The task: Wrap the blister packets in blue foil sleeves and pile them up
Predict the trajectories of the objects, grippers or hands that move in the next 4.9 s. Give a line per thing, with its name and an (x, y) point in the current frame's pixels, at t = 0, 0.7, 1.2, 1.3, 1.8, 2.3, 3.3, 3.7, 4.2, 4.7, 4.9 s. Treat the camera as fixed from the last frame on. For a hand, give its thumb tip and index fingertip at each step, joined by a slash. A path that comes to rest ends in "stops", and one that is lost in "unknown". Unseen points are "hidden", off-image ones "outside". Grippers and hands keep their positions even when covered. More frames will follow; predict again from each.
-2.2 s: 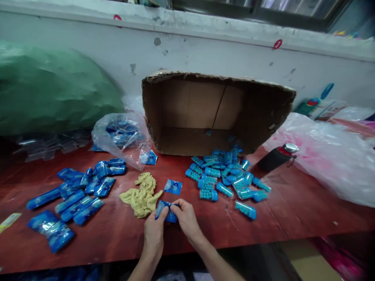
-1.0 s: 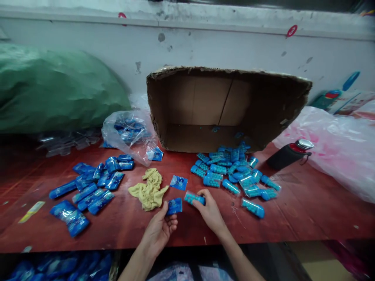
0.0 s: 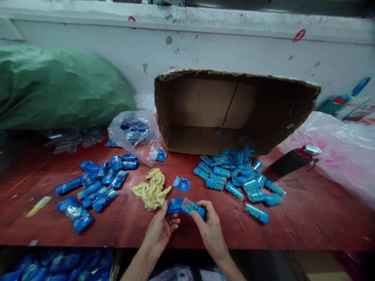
blue foil sleeve: (175, 205) (180, 209) (178, 207) (177, 209) (181, 215) (169, 210) (105, 200) stops
clear packet of turquoise pieces: (193, 208) (188, 210) (182, 211) (181, 212) (184, 219) (171, 212) hidden hidden hidden hidden hidden
blue foil sleeve: (182, 184) (182, 184) (182, 184) (182, 184) (182, 184) (182, 184) (174, 193) (177, 199) (179, 203) stops
clear packet of turquoise pieces: (214, 184) (214, 184) (214, 184) (214, 184) (214, 184) (214, 184) (214, 184) (214, 184) (214, 184) (212, 183) (201, 182)
left hand: (169, 203)/(173, 208) (177, 203)/(177, 206) (178, 202)/(177, 204) (179, 205)/(181, 204) (181, 214)/(188, 210) (162, 204)/(169, 201) (177, 195)/(174, 195) unknown
right hand: (195, 210)/(196, 207) (188, 210)/(189, 204) (189, 217)/(185, 208) (188, 218)/(187, 203) (185, 231)/(181, 205) (185, 218)/(182, 204) (183, 195)/(180, 197) (179, 197)/(180, 200) (186, 197)/(186, 207) (212, 187)/(210, 178) (202, 187)/(197, 178)

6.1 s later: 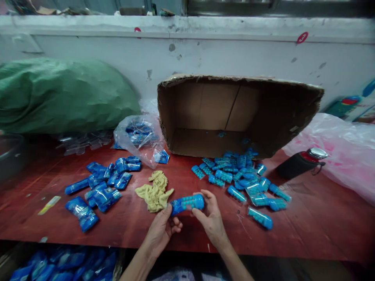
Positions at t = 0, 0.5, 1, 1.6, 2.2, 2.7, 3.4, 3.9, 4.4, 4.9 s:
blue foil sleeve: (176, 207) (175, 206) (174, 206) (173, 208) (171, 209) (173, 209) (175, 205) (176, 204) (183, 212) (184, 215)
clear packet of turquoise pieces: (192, 203) (191, 206) (190, 207) (189, 211) (186, 214) (187, 215) (183, 216) (184, 216) (186, 221) (186, 223)
left hand: (172, 205)/(175, 211) (171, 205)/(173, 210) (170, 204)/(172, 210) (173, 205)/(174, 207) (173, 204)/(172, 206) (175, 206)/(175, 208) (176, 205)/(175, 205) (177, 206)/(177, 208) (181, 212)/(187, 205) (182, 216)/(189, 213)
right hand: (194, 208)/(201, 192) (192, 215)/(197, 199) (191, 217)/(195, 202) (192, 220)/(196, 205) (190, 223)/(192, 210) (190, 226)/(190, 214) (191, 224)/(186, 214) (190, 226)/(188, 215) (186, 241)/(189, 200) (186, 241)/(185, 202)

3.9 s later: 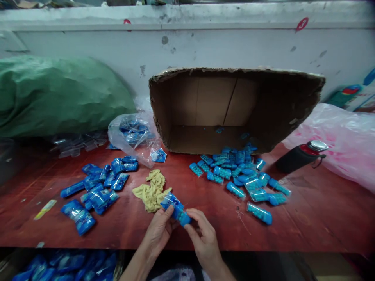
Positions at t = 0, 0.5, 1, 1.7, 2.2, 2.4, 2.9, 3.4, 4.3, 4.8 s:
blue foil sleeve: (172, 205) (180, 213) (181, 216) (182, 217) (181, 217) (181, 218) (180, 216) (126, 184) stops
clear packet of turquoise pieces: (182, 216) (183, 221) (184, 223) (185, 223) (184, 221) (185, 222) (183, 219) hidden hidden hidden
left hand: (175, 206)/(175, 208) (179, 212)/(185, 205) (180, 217)/(187, 212) (182, 219)/(186, 215) (184, 217)/(187, 212) (185, 217)/(190, 215) (184, 214)/(188, 212) (117, 197)/(124, 190) (157, 195)/(158, 187) (156, 186)/(154, 180)
right hand: (188, 226)/(185, 215) (184, 241)/(187, 199) (184, 242)/(182, 201) (187, 239)/(183, 202) (187, 234)/(182, 205) (187, 232)/(183, 205) (191, 218)/(184, 205) (181, 201)/(175, 196) (160, 155)/(161, 153) (162, 159)/(163, 155)

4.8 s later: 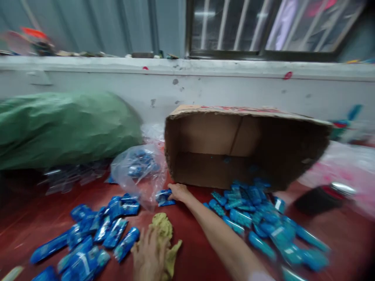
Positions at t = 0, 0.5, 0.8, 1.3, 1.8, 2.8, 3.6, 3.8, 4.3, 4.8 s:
stack of blue foil sleeves: (164, 195) (164, 191) (164, 193) (161, 193) (162, 193) (166, 196) (184, 241) (184, 248) (187, 254) (187, 247)
crumpled yellow cloth: (162, 240) (152, 252) stops

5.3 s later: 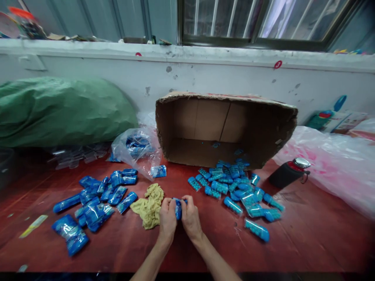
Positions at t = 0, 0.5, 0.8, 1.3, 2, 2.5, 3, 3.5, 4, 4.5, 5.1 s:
stack of blue foil sleeves: (178, 208) (181, 199) (179, 192) (181, 200) (181, 200) (181, 200) (178, 199) (180, 213) (181, 202) (178, 201) (180, 205)
crumpled yellow cloth: (149, 206) (149, 206) (149, 206) (151, 196) (153, 197) (149, 194) (148, 198) stops
left hand: (174, 198)/(176, 203) (178, 194)/(179, 195) (180, 195)/(176, 184) (154, 205)/(155, 196) (164, 202)/(162, 192) (158, 195)/(157, 192) (175, 205)/(170, 206) (175, 211)/(174, 216) (174, 213)/(171, 203) (174, 208)/(177, 210) (174, 204)/(173, 200)
right hand: (183, 199)/(180, 199) (187, 196)/(183, 191) (185, 193)/(182, 187) (151, 213)/(147, 206) (181, 181)/(179, 185) (192, 181)/(192, 189) (179, 196)/(178, 200) (181, 202)/(178, 202) (187, 207)/(185, 198) (182, 221)/(171, 221) (184, 202)/(180, 197)

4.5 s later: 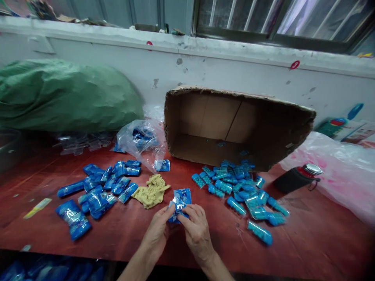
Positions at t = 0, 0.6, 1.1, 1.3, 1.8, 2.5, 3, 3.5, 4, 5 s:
blue foil sleeve: hidden hidden hidden hidden (182, 206) (178, 221) (177, 216) (179, 219) (182, 219) (182, 223)
left hand: (178, 205)/(181, 207) (177, 201)/(176, 197) (154, 192)/(152, 183) (156, 193)/(155, 187) (168, 208)/(164, 201) (180, 216)/(181, 216) (178, 210)/(178, 212) (178, 214)/(178, 214) (162, 192)/(160, 194) (181, 217)/(178, 223)
right hand: (186, 218)/(175, 217) (187, 200)/(184, 194) (162, 197)/(160, 189) (160, 196)/(158, 197) (187, 207)/(184, 206) (183, 217)/(182, 214) (183, 213)/(187, 223) (182, 215)/(181, 220) (187, 213)/(188, 221) (258, 232)/(258, 226)

